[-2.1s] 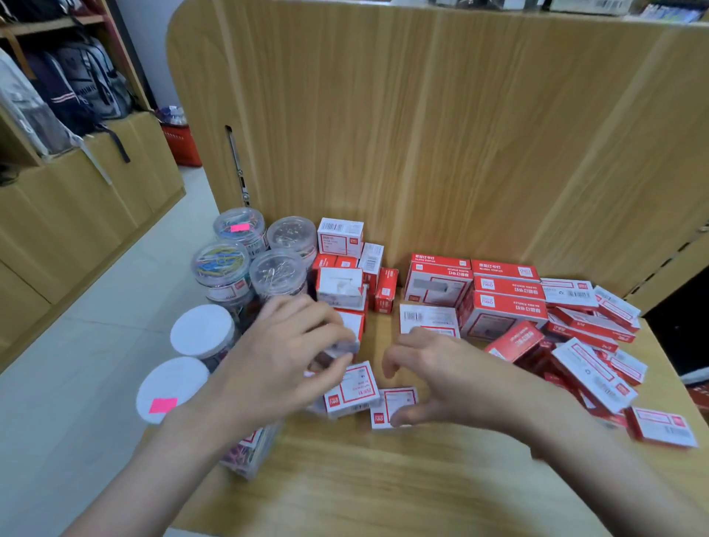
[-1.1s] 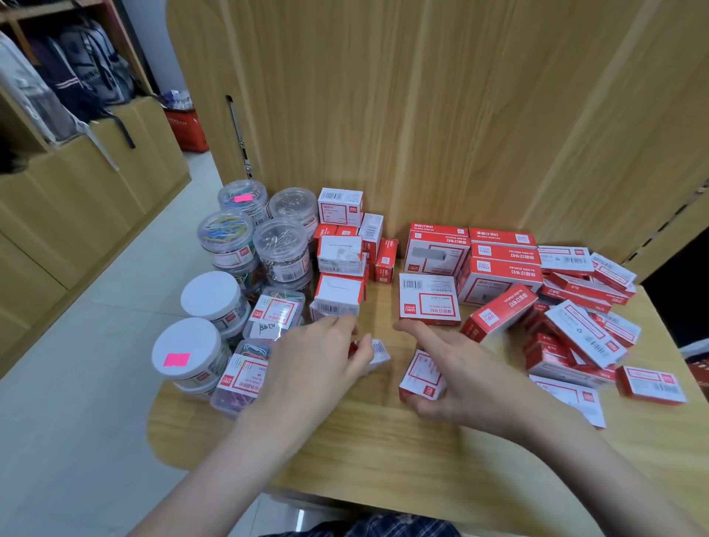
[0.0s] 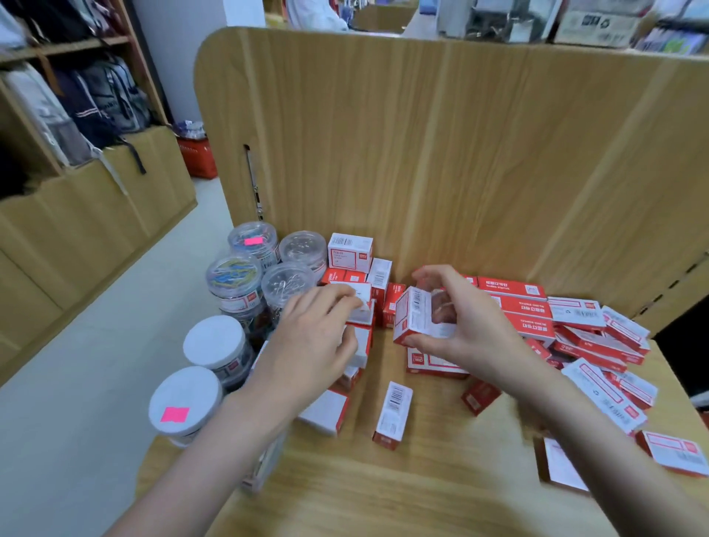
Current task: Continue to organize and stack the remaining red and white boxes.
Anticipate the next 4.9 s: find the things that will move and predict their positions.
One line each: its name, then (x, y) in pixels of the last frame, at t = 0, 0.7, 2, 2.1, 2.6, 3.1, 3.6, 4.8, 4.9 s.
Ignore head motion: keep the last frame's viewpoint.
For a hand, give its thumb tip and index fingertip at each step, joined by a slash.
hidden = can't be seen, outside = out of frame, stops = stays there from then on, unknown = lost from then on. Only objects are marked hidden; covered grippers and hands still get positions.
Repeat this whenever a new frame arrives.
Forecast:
small red and white box: (417, 316) (402, 276) hidden hidden (406, 279) (393, 277) stops
small red and white box: (379, 275) (379, 275) (409, 251) (400, 257) (376, 273) stops
small red and white box: (350, 251) (350, 251) (350, 251) (350, 251) (350, 251) (350, 251) (350, 251) (390, 255) (391, 249)
small red and white box: (357, 297) (357, 297) (357, 297) (357, 297) (357, 297) (357, 297) (357, 297) (354, 252) (363, 249)
left hand: (348, 325)/(358, 307) (360, 302)/(373, 273) (348, 298)/(358, 300) (350, 298)/(358, 300) (348, 299)/(358, 300) (350, 299)/(361, 298) (325, 279)/(337, 269) (357, 272)/(364, 238) (373, 271)/(376, 229)
right hand: (398, 341)/(408, 281) (398, 298)/(399, 264) (397, 275)/(398, 223) (391, 280)/(390, 226) (393, 291)/(393, 261) (396, 298)/(398, 280) (373, 260)/(377, 241) (373, 278)/(392, 237) (369, 274)/(387, 232)

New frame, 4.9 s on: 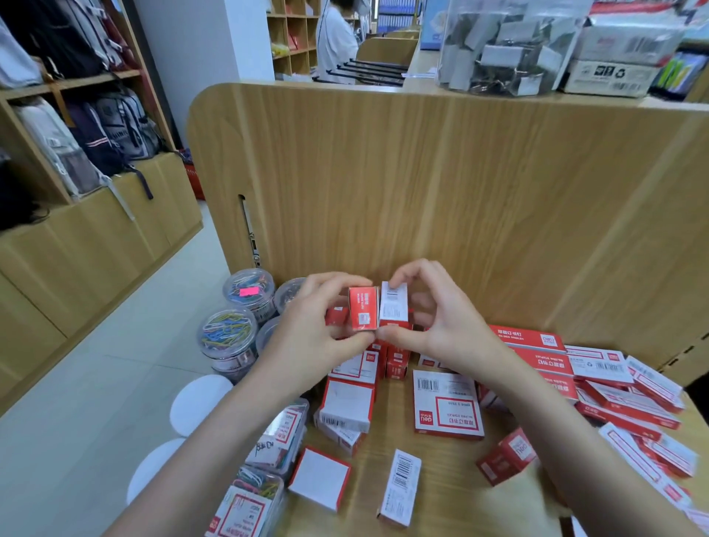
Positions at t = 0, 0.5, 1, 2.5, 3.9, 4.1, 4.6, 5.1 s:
small red and white box: (400, 487) (400, 487) (400, 487) (406, 320) (382, 316) stops
small red and white box: (394, 307) (404, 313) (368, 307) (356, 314) stops
small red and white box: (363, 308) (352, 305) (343, 303) (332, 311) stops
small red and white box: (348, 404) (348, 404) (348, 404) (348, 404) (364, 397) (378, 377) (403, 353) (414, 323)
left hand: (375, 328)/(377, 285) (361, 330)/(361, 278) (346, 321)/(349, 277) (339, 341)/(347, 305) (381, 410)/(378, 362) (377, 383)/(391, 350) (379, 358)/(392, 333) (334, 339)/(342, 322)
right hand: (371, 334)/(389, 289) (384, 343)/(378, 270) (353, 329)/(344, 269) (388, 352)/(403, 283) (389, 372)/(386, 366) (408, 343)/(386, 353) (416, 377)/(422, 342) (414, 341)/(410, 313)

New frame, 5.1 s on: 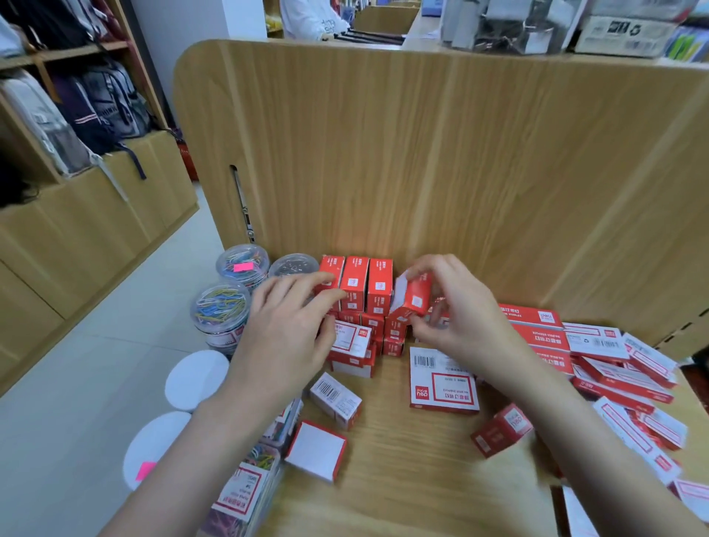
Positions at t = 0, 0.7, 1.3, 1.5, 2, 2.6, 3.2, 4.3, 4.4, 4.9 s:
small red and white box: (411, 297) (400, 306) stops
small red and white box: (350, 340) (343, 342) (404, 452) (412, 450) (425, 444) (407, 435) (361, 250) (354, 259) stops
small red and white box: (336, 399) (336, 399) (348, 415) (353, 404) (375, 423) (380, 434) (336, 248) (329, 254) stops
small red and white box: (352, 364) (352, 364) (352, 364) (352, 364) (352, 364) (352, 364) (352, 364) (375, 393) (392, 413) (411, 438)
small red and white box: (317, 451) (317, 451) (317, 451) (317, 451) (317, 451) (317, 451) (317, 451) (322, 452) (327, 450) (371, 424)
left hand: (330, 314)/(338, 297) (287, 343)/(304, 333) (334, 408)/(360, 389) (335, 410)/(352, 392) (360, 426)/(381, 405) (362, 407)/(383, 376) (317, 291)/(317, 247) (322, 488)/(332, 430) (319, 500)/(331, 437) (373, 402)/(388, 371)
right hand: (412, 317)/(408, 288) (363, 372)/(358, 342) (419, 448)/(413, 426) (420, 435)/(394, 399) (392, 477)/(400, 407) (374, 473)/(373, 401) (329, 276)/(346, 223) (374, 406)/(371, 377) (382, 427)/(374, 385) (391, 467)/(385, 391)

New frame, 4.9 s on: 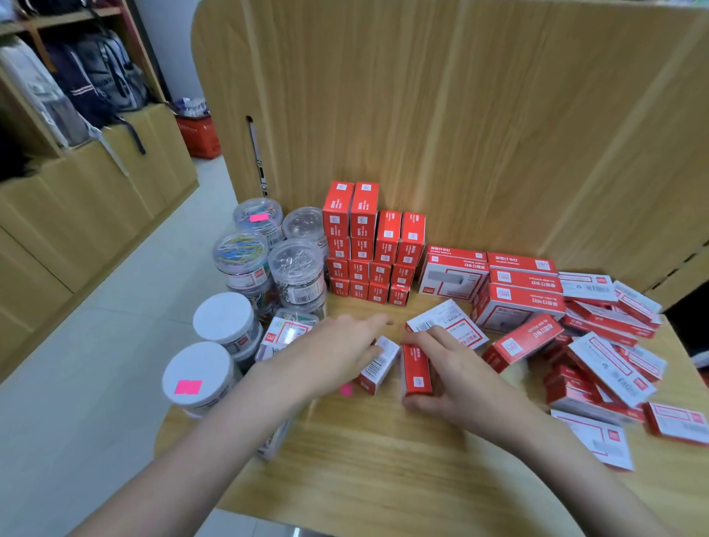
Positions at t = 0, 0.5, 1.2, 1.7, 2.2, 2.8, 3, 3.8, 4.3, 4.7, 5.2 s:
small red and white box: (415, 370) (414, 373) (420, 374) (405, 367) (397, 366) (428, 211) (419, 217) (417, 210) stops
small red and white box: (379, 363) (384, 367) (382, 373) (379, 361) (375, 362) (399, 209) (392, 211) stops
left hand: (381, 340)/(394, 314) (404, 380)/(406, 343) (383, 387)/(404, 326) (384, 377)/(393, 306) (365, 358)/(385, 316) (349, 234)/(348, 157) (345, 242)/(367, 179) (333, 233)/(345, 182) (345, 270)/(342, 185) (351, 253)/(351, 169) (333, 253)/(351, 177)
right hand: (398, 393)/(392, 331) (390, 402)/(389, 338) (399, 404)/(395, 339) (377, 397)/(384, 337) (368, 392)/(372, 328) (394, 230)/(404, 177) (397, 241)/(406, 187) (389, 252)/(387, 194) (373, 270)/(390, 194) (368, 267)/(390, 191) (408, 272)/(410, 194)

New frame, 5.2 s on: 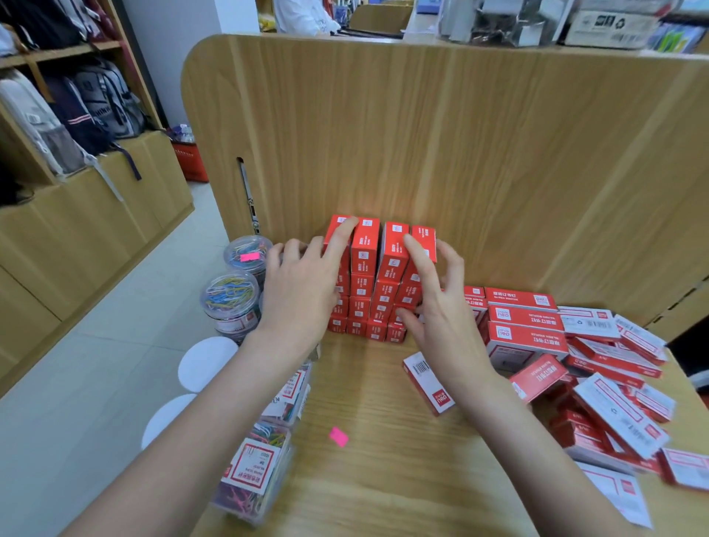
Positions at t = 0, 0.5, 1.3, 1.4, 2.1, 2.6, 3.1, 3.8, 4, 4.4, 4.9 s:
flat red and white staple box: (429, 383) (429, 383) (429, 383) (429, 383) (429, 383) (429, 383) (429, 383) (480, 354) (475, 345) (463, 330) (448, 321)
left hand: (327, 291)/(344, 216) (348, 301)/(350, 212) (348, 295)/(350, 211) (350, 294)/(349, 205) (274, 310)/(289, 293) (269, 327)/(282, 304) (369, 384)/(387, 348) (439, 364)/(431, 352) (440, 344)/(443, 337) (422, 363)/(425, 321) (423, 368)/(421, 330)
right hand: (404, 311)/(405, 236) (379, 328)/(402, 244) (399, 323)/(392, 245) (398, 323)/(394, 244) (367, 382)/(337, 339) (365, 375)/(328, 323) (477, 389)/(482, 347) (487, 345)/(477, 306) (455, 349)/(444, 299) (461, 321)/(462, 301) (456, 315)/(457, 298)

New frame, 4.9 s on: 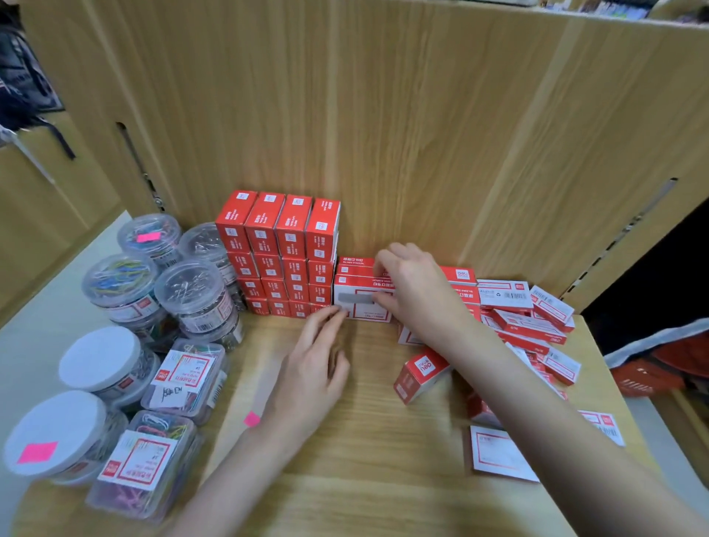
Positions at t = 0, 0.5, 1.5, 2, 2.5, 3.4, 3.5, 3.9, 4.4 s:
flat red and white staple box: (364, 298) (369, 298) (395, 305) stops
large red and white staple box: (422, 374) (422, 374) (422, 374) (422, 374) (442, 351) (426, 339) stops
left hand: (341, 347)/(345, 309) (345, 349)/(349, 310) (344, 319)/(377, 272) (359, 311)/(382, 269) (358, 317)/(382, 269) (379, 330)/(390, 268) (378, 331)/(389, 270) (356, 305)/(382, 270) (364, 302)/(382, 271)
right hand: (379, 292)/(379, 274) (387, 294)/(386, 278) (436, 315)/(436, 270) (436, 307)/(429, 263) (449, 356)/(459, 335) (419, 342)/(446, 263) (416, 340)/(444, 263) (416, 349)/(445, 269) (418, 351)/(448, 274)

